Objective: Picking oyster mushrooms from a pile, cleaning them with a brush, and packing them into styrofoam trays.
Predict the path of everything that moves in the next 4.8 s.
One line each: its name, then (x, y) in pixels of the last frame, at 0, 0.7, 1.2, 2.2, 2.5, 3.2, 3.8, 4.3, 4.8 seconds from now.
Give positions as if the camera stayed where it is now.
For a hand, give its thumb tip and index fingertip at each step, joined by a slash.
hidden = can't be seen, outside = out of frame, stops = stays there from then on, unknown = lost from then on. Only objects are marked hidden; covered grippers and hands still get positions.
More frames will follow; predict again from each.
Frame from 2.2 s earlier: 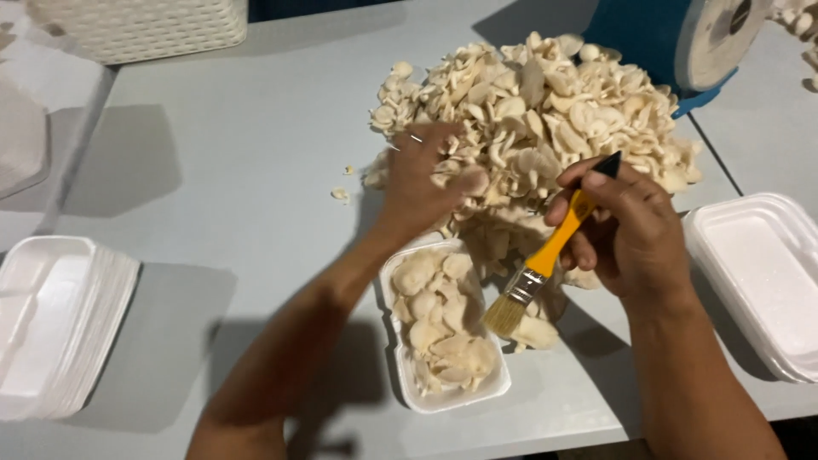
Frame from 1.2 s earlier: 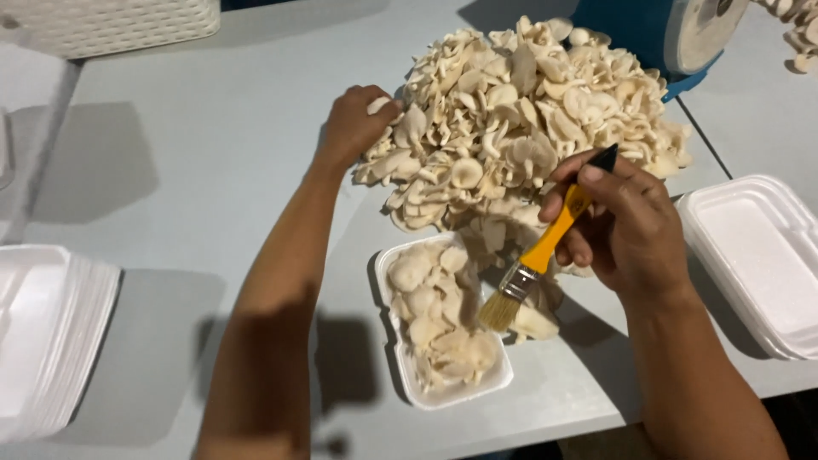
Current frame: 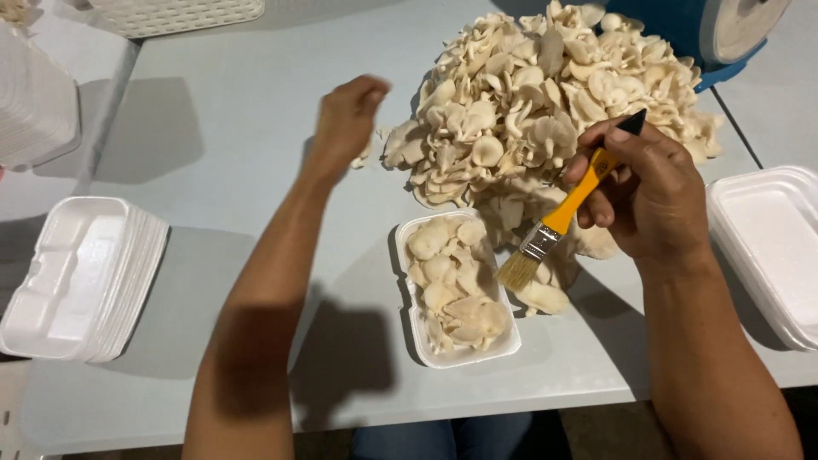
yellow-handled brush: (567, 207) (572, 206) (639, 176) (693, 123) (559, 178) (570, 172) (550, 181) (523, 191) (543, 175)
small oyster mushroom: (359, 160) (371, 153) (376, 166) (376, 166) (373, 165) hidden hidden hidden hidden
left hand: (377, 96)/(393, 90) (370, 128)/(370, 126) (364, 135)/(373, 137) (496, 159)/(504, 167) (375, 172)/(369, 155) (429, 241)/(429, 234) (403, 264)/(418, 265) (413, 258)/(420, 231) (410, 263)/(428, 226)
right hand: (610, 135)/(583, 143) (618, 131)/(590, 138) (722, 108)/(683, 107) outside/(792, 79) (651, 119)/(604, 118) (633, 117)/(597, 123) (607, 124)/(578, 134) (565, 141)/(543, 147) (593, 132)/(570, 137)

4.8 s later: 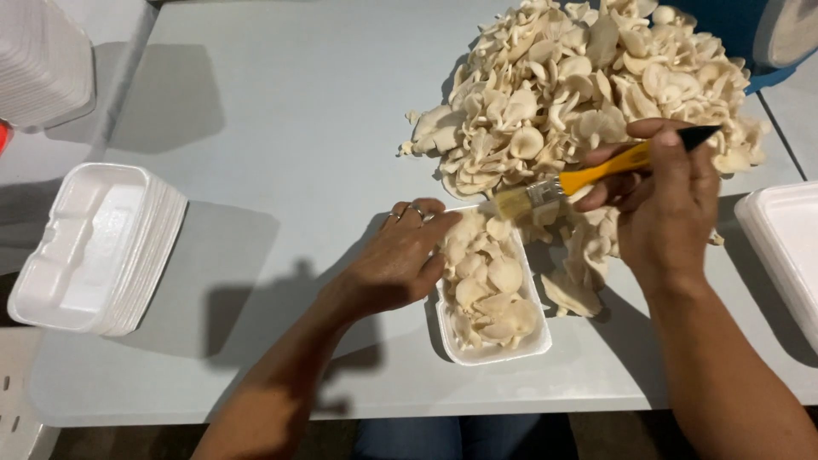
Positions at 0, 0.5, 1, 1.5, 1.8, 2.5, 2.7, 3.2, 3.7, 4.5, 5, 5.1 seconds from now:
yellow-handled brush: (593, 174) (568, 188) (609, 178) (616, 180) (625, 178) (630, 179) (618, 189) (599, 202) (611, 217) (599, 220) (555, 233) (548, 234)
tiny oyster mushroom piece: (405, 148) (405, 148) (405, 148) (406, 156) (404, 190) hidden hidden hidden hidden hidden hidden hidden
left hand: (440, 257)/(459, 220) (443, 248)/(464, 215) (407, 159)/(426, 96) (397, 154)/(400, 154) (392, 190)/(398, 193) (491, 327)/(486, 320) (453, 280)/(463, 292) (438, 282)/(432, 301) (451, 282)/(433, 284) (427, 288)/(417, 294) (443, 286)/(429, 289) (441, 281)/(427, 285)
right hand: (656, 131)/(627, 135) (621, 146)/(591, 147) (682, 126)/(649, 130) (699, 120)/(661, 126) (714, 122)/(670, 124) (720, 118)/(671, 125) (700, 125)/(653, 133) (667, 144)/(627, 148) (647, 148)/(619, 160) (630, 151)/(602, 165) (576, 174)/(556, 182) (570, 176)/(552, 185)

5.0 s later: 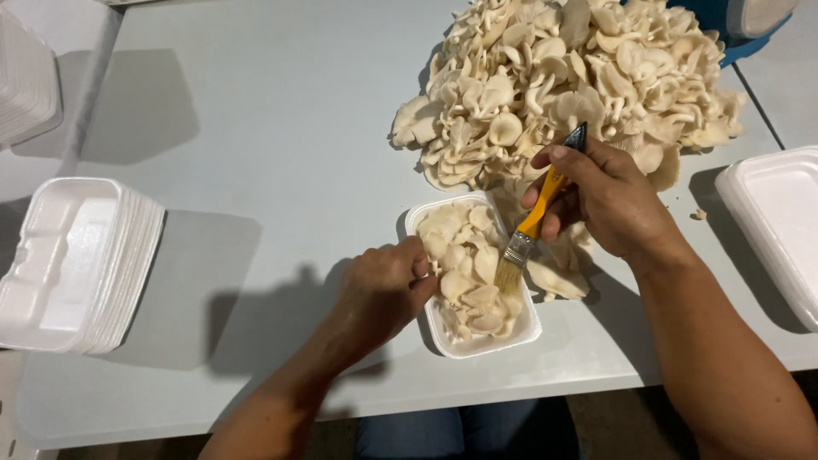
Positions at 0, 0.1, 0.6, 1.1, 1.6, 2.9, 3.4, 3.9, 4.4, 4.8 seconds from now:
yellow-handled brush: (537, 213) (531, 215) (565, 194) (569, 189) (567, 192) (545, 203) (543, 198) (543, 198) (548, 196) (551, 193)
left hand: (431, 274)/(416, 278) (428, 270)/(414, 274) (412, 289)/(400, 281) (410, 281)/(403, 275) (419, 273)/(413, 249) (397, 229)/(406, 208) (405, 234)/(405, 199) (409, 235)/(411, 208) stops
right hand: (554, 153)/(536, 162) (549, 155)/(531, 165) (595, 126)/(569, 141) (610, 117)/(577, 133) (604, 119)/(576, 135) (582, 129)/(555, 133) (580, 130)/(554, 136) (582, 127)/(553, 136) stops

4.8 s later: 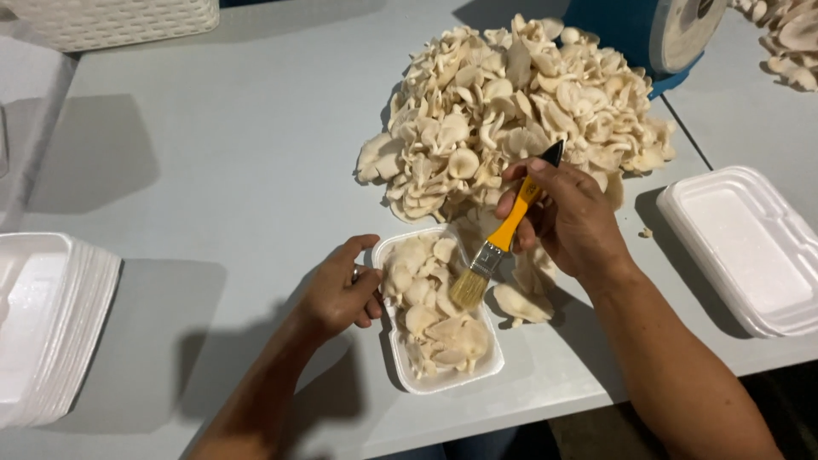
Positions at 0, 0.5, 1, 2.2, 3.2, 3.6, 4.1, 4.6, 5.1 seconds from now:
yellow-handled brush: (507, 226) (518, 219) (524, 219) (545, 188) (550, 181) (556, 187) (557, 188) (558, 189) (525, 264)
left hand: (375, 272)/(377, 246) (358, 250)/(348, 227) (403, 198)/(402, 186) (415, 246)/(414, 253) (422, 287)/(421, 287) (407, 341)/(407, 357) (465, 343)/(459, 342) (453, 347)/(457, 371) (442, 359)/(445, 369)
right hand: (533, 163)/(508, 171) (547, 154)/(523, 162) (534, 160)/(522, 164) (602, 137)/(565, 138) (600, 132)/(573, 138) (604, 134)/(575, 143) (604, 136)/(577, 144) (604, 138)/(577, 144) (530, 205)/(510, 218)

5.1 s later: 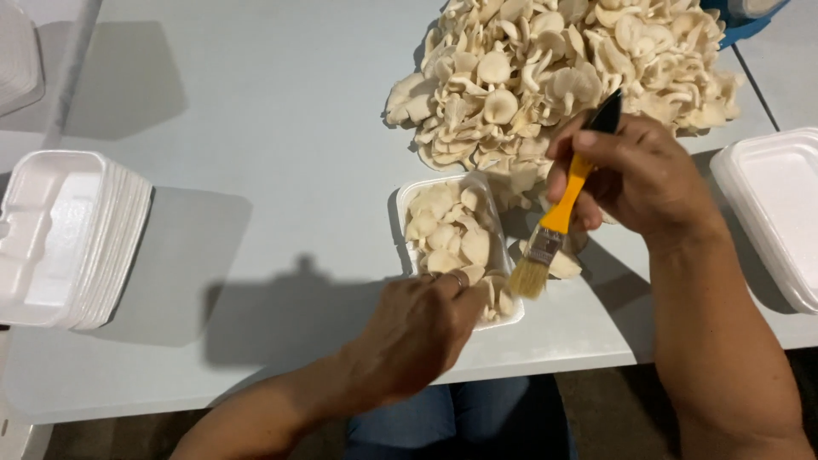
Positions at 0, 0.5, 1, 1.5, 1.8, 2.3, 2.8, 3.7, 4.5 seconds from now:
yellow-handled brush: (564, 207) (529, 222) (519, 223) (609, 151) (650, 125) (637, 130) (645, 123) (599, 140) (598, 146)
left hand: (465, 301)/(467, 311) (450, 277)/(454, 285) (487, 298)/(488, 298) (466, 306)/(489, 301) (469, 303)/(488, 303) (441, 152)/(447, 175) (443, 101)/(452, 96) (443, 205)/(446, 214) (447, 285)/(453, 299)
right hand: (579, 142)/(554, 156) (536, 170)/(513, 181) (526, 173)/(507, 178) (649, 84)/(624, 95) (711, 51)/(676, 69) (686, 62)/(655, 79) (698, 53)/(671, 70) (635, 76)/(614, 91) (630, 78)/(610, 95)

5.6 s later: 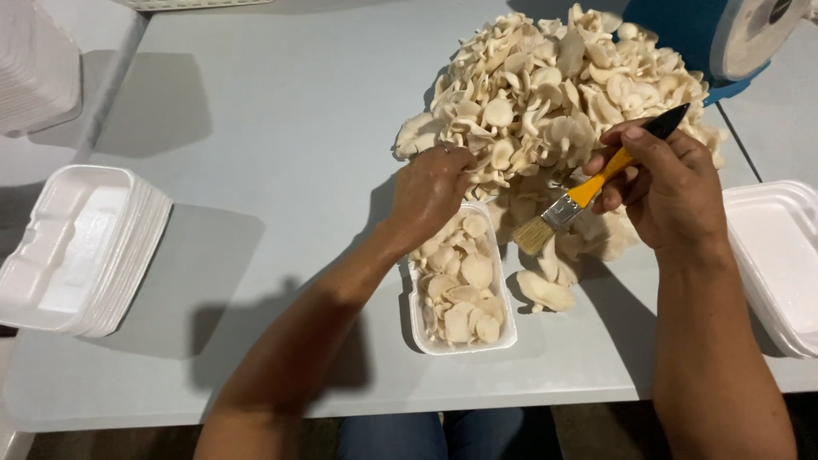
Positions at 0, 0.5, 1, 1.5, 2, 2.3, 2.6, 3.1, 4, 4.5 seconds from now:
yellow-handled brush: (593, 187) (624, 150) (643, 144) (626, 159) (621, 162) (616, 164) (617, 164) (614, 173) (518, 247) (510, 248)
fan-shaped oyster mushroom: (478, 174) (492, 176) (507, 187) (494, 266) (457, 295) (455, 293) (460, 298) (460, 298) hidden hidden
left hand: (459, 170)/(470, 168) (470, 159)/(478, 167) (487, 174)/(493, 177) (481, 266)/(491, 267) (424, 306)/(439, 295) (422, 303)/(441, 297) (428, 318)/(436, 322) (450, 338)/(441, 319) (463, 325)/(468, 258) (462, 322)/(474, 249)
right hand: (625, 131)/(610, 142) (690, 105)/(660, 112) (716, 99)/(680, 107) (686, 110)/(658, 118) (679, 113)/(651, 121) (672, 114)/(644, 125) (673, 111)/(645, 125) (661, 115)/(636, 128) (520, 196)/(511, 205) (517, 203)/(505, 207)

